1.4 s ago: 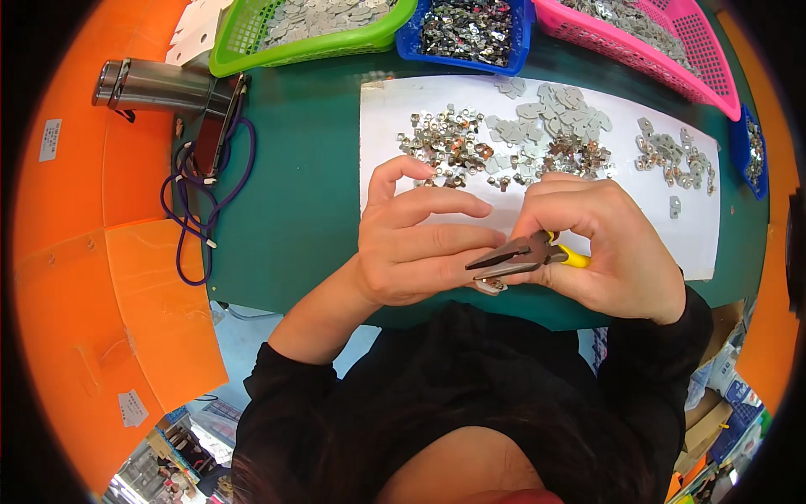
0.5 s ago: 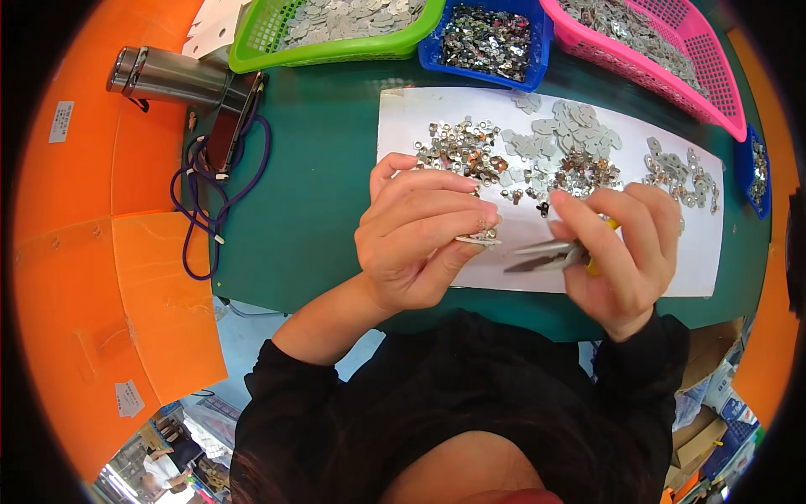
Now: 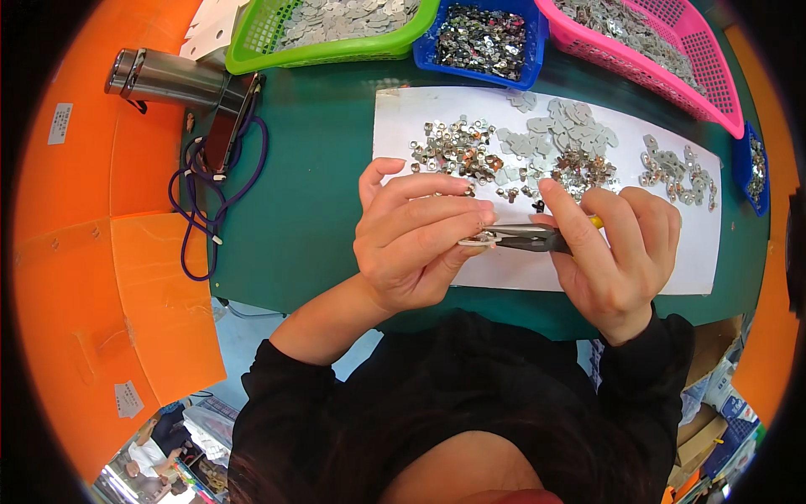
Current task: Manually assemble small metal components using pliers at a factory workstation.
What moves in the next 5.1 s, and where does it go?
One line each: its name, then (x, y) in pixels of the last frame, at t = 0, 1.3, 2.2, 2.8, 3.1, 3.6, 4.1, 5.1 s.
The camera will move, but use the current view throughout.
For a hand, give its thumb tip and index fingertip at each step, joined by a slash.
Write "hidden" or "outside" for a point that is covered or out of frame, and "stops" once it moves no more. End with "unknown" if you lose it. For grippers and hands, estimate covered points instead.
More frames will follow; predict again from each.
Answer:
yellow-handled needle-nose pliers: (548, 238) (525, 253) (537, 240) (528, 235) (525, 233) (527, 233) (528, 233) (518, 236)
grey plate with metal clips: (477, 241) (466, 209) (467, 194) (475, 199) (475, 198) (474, 200) (477, 203) (471, 202)
left hand: (484, 243)/(485, 219) (464, 211)/(476, 221) (461, 195)/(467, 203) (474, 203)/(474, 212) (472, 201)/(474, 209) (472, 204)/(472, 214) (473, 204)/(476, 215) (466, 206)/(477, 213)
right hand: (564, 217)/(555, 185) (529, 243)/(522, 306) (519, 253)/(544, 252) (523, 245)/(536, 262) (522, 242)/(535, 263) (521, 244)/(540, 262) (521, 246)/(543, 259) (514, 246)/(534, 266)

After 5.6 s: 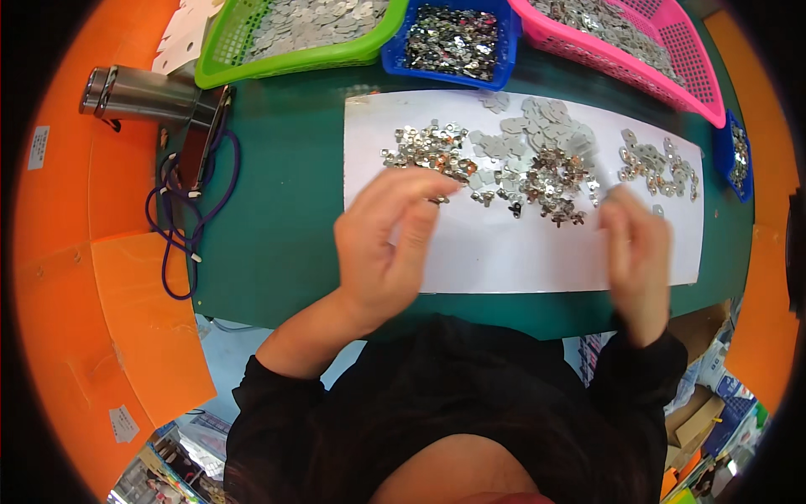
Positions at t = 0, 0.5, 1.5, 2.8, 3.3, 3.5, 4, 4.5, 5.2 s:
yellow-handled needle-nose pliers: (609, 192) (643, 186) (530, 179) (537, 217) (559, 252) (545, 233) (550, 233) (518, 214) (563, 216)
flat grey notched plate: hidden hidden hidden (438, 172) (448, 189) (479, 223) (444, 198) (455, 192) (463, 196)
left hand: (440, 197)/(450, 191) (462, 195)/(471, 182) (465, 196)/(467, 165) (428, 176)/(422, 171) (443, 193)/(438, 190) (469, 226)/(460, 219) (458, 207)/(437, 200) (461, 201)/(456, 181) (453, 196)/(459, 165)
right hand: (609, 207)/(612, 220) (629, 185)/(641, 182) (525, 190)/(541, 180) (546, 223)/(543, 200) (558, 251)/(547, 233) (540, 240)/(536, 216) (532, 232)/(537, 213) (514, 222)/(531, 206) (528, 221)/(533, 205)

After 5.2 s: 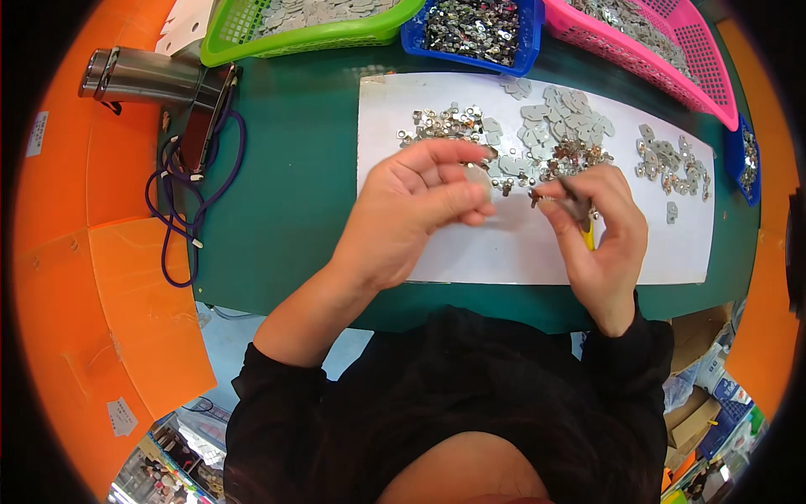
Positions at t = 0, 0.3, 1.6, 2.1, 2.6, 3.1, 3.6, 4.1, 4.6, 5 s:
yellow-handled needle-nose pliers: (579, 205) (561, 202) (557, 218) (564, 227) (545, 247) (546, 246) (543, 247) (566, 237) (577, 239) (574, 236)
flat grey notched plate: (479, 181) (504, 212) (499, 209) (494, 209) (501, 225) (498, 225) (494, 215) (500, 227) (509, 237) (507, 235)
small shiny metal clip: (535, 198) (513, 205) (504, 202) (498, 210) hidden hidden hidden hidden hidden hidden
left hand: (469, 181)/(474, 150) (496, 221)/(493, 175) (483, 210)/(491, 191) (474, 204)/(483, 196) (483, 215)/(491, 212) (481, 215)/(490, 212) (485, 210)/(483, 204) (489, 221)/(490, 219) (494, 228)/(499, 228) (494, 227)/(496, 228)
right hand: (544, 210)/(550, 194) (533, 206)/(529, 199) (562, 223)/(558, 185) (552, 244)/(555, 217) (541, 264)/(531, 282) (544, 259)/(533, 286) (536, 259)/(553, 252) (565, 257)/(583, 235) (573, 261)/(591, 231) (572, 259)/(591, 228)

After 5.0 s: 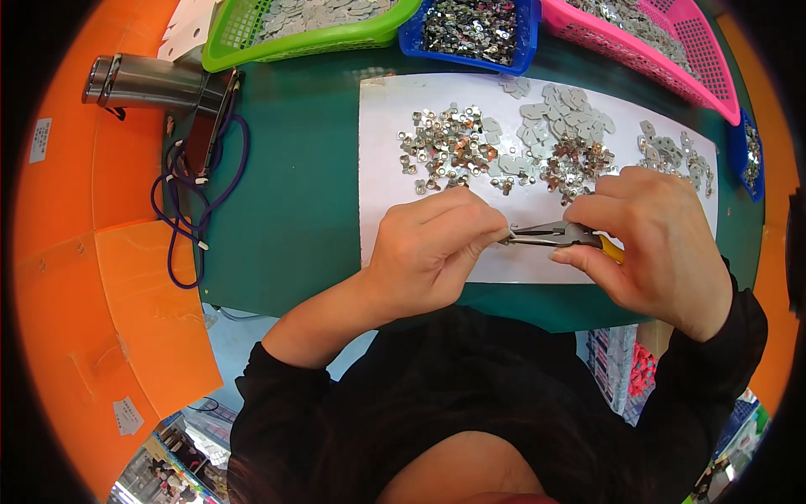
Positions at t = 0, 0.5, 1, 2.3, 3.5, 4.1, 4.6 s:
yellow-handled needle-nose pliers: (574, 234) (569, 233) (563, 232) (470, 225) (520, 332) (512, 323) (491, 323)
flat grey notched plate: (506, 234) (505, 232) (503, 228) (377, 112) (411, 129) (426, 139) (450, 125)
left hand: (494, 226)/(496, 227) (490, 227)/(496, 226) (490, 220)/(492, 223) (353, 114)/(370, 111) (385, 141)/(401, 140) (422, 153)/(431, 150) (430, 124)/(437, 133)
right hand: (573, 257)/(591, 226) (569, 255)/(594, 227) (562, 251)/(590, 230) (497, 217)/(472, 192) (521, 310)/(508, 297) (525, 302)/(504, 291) (515, 304)/(504, 292)

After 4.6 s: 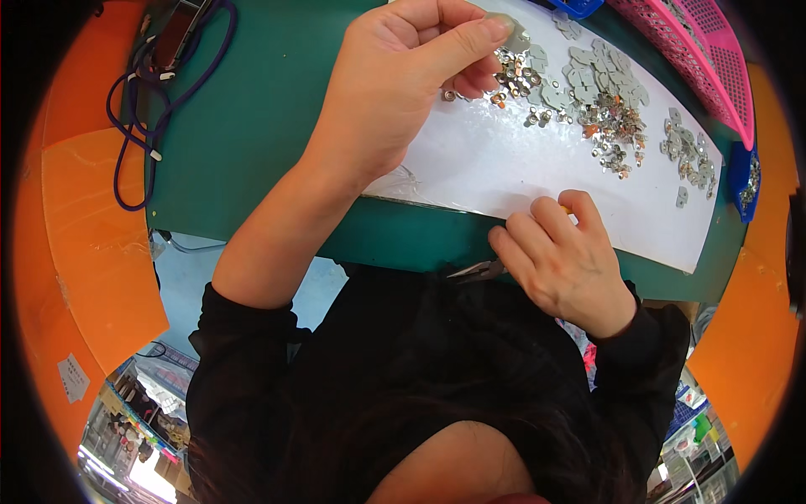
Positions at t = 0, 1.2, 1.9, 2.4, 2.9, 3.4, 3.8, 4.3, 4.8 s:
yellow-handled needle-nose pliers: (492, 268) (609, 148) (597, 145) (591, 146) (587, 150) (583, 151) (641, 151) (591, 156) (599, 165)
flat grey notched plate: (510, 33) (548, 121) (545, 123) (543, 129) (540, 122) (538, 130) (520, 89) (523, 98) (534, 101)
left hand: (489, 23)/(490, 37) (531, 99)/(530, 110) (537, 110)/(540, 117) (536, 115)/(537, 120) (530, 106)/(535, 117) (533, 125)/(531, 127) (517, 83)/(510, 83) (523, 91)/(516, 94) (525, 90)/(522, 97)
right hand: (521, 252)/(511, 236) (566, 137)/(577, 131) (582, 152)/(581, 121) (576, 143)/(578, 124) (576, 151)/(574, 123) (583, 150)/(576, 127) (616, 139)/(622, 129) (592, 163)/(598, 142) (609, 179)/(606, 148)

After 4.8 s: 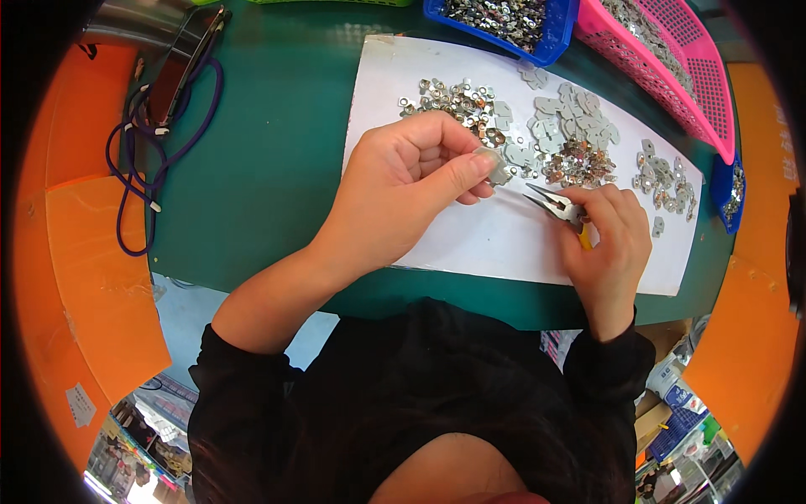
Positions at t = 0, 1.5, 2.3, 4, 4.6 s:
yellow-handled needle-nose pliers: (568, 210) (538, 286) (543, 209) (561, 220) (536, 236)
flat grey notched plate: (494, 166) (511, 216) (484, 184) (485, 190) (494, 194)
left hand: (484, 158)/(484, 162) (501, 202)/(500, 208) (474, 187)/(473, 180) (470, 194)/(474, 174) (476, 195)/(490, 177)
right hand: (579, 222)/(575, 194) (533, 233)/(543, 222) (527, 222)/(563, 179) (553, 235)/(577, 213) (548, 218)/(521, 283)

